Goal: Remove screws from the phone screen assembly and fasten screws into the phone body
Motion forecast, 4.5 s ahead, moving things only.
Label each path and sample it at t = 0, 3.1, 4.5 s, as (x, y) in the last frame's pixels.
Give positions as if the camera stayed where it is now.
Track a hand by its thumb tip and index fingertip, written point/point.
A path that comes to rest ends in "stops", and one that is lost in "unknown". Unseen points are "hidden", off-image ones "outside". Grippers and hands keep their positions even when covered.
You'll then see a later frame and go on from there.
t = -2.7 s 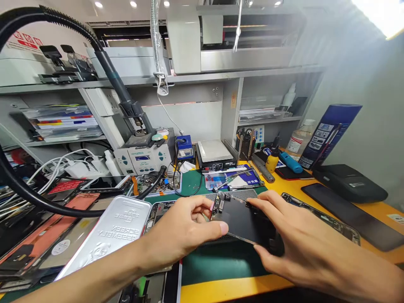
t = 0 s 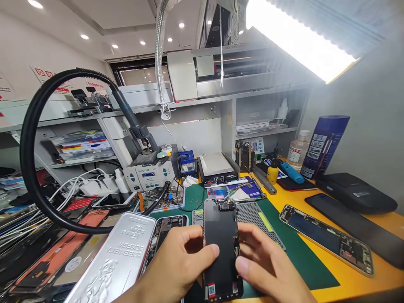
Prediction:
black phone screen assembly: (222, 250) hidden (214, 200)
open phone body with blue battery: (324, 238) (238, 234) (239, 230)
right hand: (234, 250)/(226, 229) (249, 226)/(237, 206) (253, 201)/(246, 199)

